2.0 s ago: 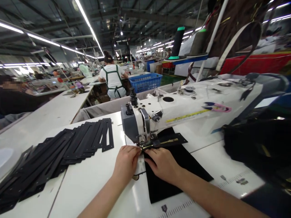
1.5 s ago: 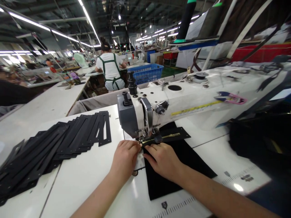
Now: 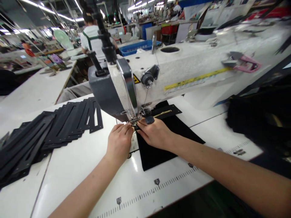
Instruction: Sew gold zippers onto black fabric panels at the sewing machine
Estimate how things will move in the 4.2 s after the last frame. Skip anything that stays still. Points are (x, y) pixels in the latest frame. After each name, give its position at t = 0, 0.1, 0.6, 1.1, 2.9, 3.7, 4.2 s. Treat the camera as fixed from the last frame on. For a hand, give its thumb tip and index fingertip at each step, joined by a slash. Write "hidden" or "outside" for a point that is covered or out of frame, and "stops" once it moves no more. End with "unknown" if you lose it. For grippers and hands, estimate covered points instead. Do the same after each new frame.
black fabric panel with gold zipper and slotted trim: (165, 134) (165, 135) (165, 138) (164, 138) (163, 158) (167, 152) (165, 151)
left hand: (133, 130)/(135, 130) (133, 130)/(134, 129) (130, 129)/(133, 130) (130, 128)/(133, 129) (135, 177)/(139, 182) (134, 146)/(137, 142) (133, 147)/(137, 142)
right hand: (139, 131)/(136, 125) (139, 130)/(136, 126) (139, 126)/(135, 129) (139, 126)/(136, 126) (162, 120)/(158, 118) (164, 114)/(159, 109) (162, 111)/(163, 113)

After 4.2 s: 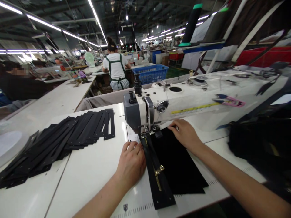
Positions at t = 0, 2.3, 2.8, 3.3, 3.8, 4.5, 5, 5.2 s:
black fabric panel with gold zipper and slotted trim: (170, 165) hidden hidden (162, 156) (167, 160) (168, 155) (165, 149) (166, 148)

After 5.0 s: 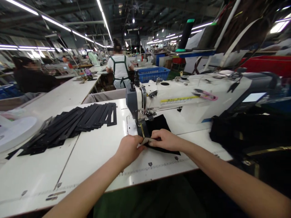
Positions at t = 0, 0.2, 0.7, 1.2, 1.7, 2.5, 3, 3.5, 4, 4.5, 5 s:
black fabric panel with gold zipper and slotted trim: (156, 131) (156, 131) (157, 134) (157, 129) (155, 127) (147, 131) (145, 128) (151, 126) (154, 123) stops
left hand: (143, 148)/(141, 148) (142, 148)/(143, 149) (144, 148)/(148, 148) (142, 139)/(146, 139) (141, 131)/(143, 132) (139, 134)/(140, 135) (139, 134)/(140, 132) (138, 134)/(141, 130) (138, 132)/(142, 132) (138, 129)/(141, 128) (137, 130)/(140, 131)
right hand: (150, 145)/(152, 148) (149, 148)/(149, 145) (157, 157)/(145, 142) (153, 147)/(143, 134) (149, 138)/(140, 128) (145, 129)/(144, 129) (141, 127)/(147, 130) (145, 131)/(143, 127) (146, 134)/(142, 129) (145, 130)/(140, 125) (146, 129)/(142, 127)

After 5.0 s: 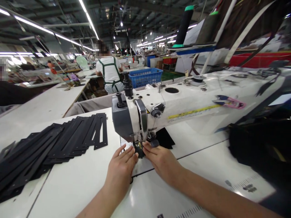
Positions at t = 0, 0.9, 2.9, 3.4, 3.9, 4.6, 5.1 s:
black fabric panel with gold zipper and slotted trim: (157, 140) (153, 140) hidden (165, 166) (170, 168) (167, 166) (166, 163)

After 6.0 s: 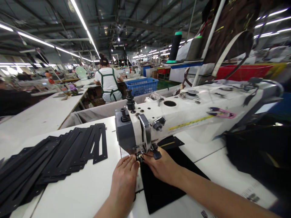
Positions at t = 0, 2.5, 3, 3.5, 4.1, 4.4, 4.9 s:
black fabric panel with gold zipper: (289, 167) (289, 167) outside (186, 216) outside outside (224, 172)
black slotted trim strip: (100, 143) (112, 170) hidden hidden (109, 215) stops
left hand: (136, 167)/(140, 164) (128, 217)/(129, 194) unknown

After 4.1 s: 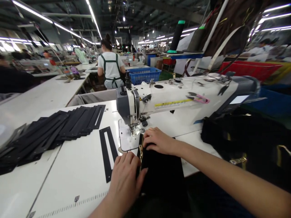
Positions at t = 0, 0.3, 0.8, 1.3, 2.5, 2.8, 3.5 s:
black fabric panel with gold zipper: (161, 176) (159, 177) (196, 145) (166, 164) (163, 158) (157, 157) (159, 162)
black slotted trim strip: (110, 152) (110, 152) (110, 152) (110, 152) (110, 151) (118, 174) (122, 169)
left hand: (142, 168)/(141, 168) (143, 168)/(141, 165) (165, 146)/(170, 144) (150, 182)/(139, 148) (129, 200)/(127, 163) (114, 215)/(119, 173) (118, 153)/(125, 147)
right hand: (146, 149)/(144, 148) (152, 150)/(153, 153) (203, 160)/(196, 160) (158, 135)/(161, 134) (147, 154)/(140, 143) (141, 150)/(136, 141) (143, 153)/(137, 143)

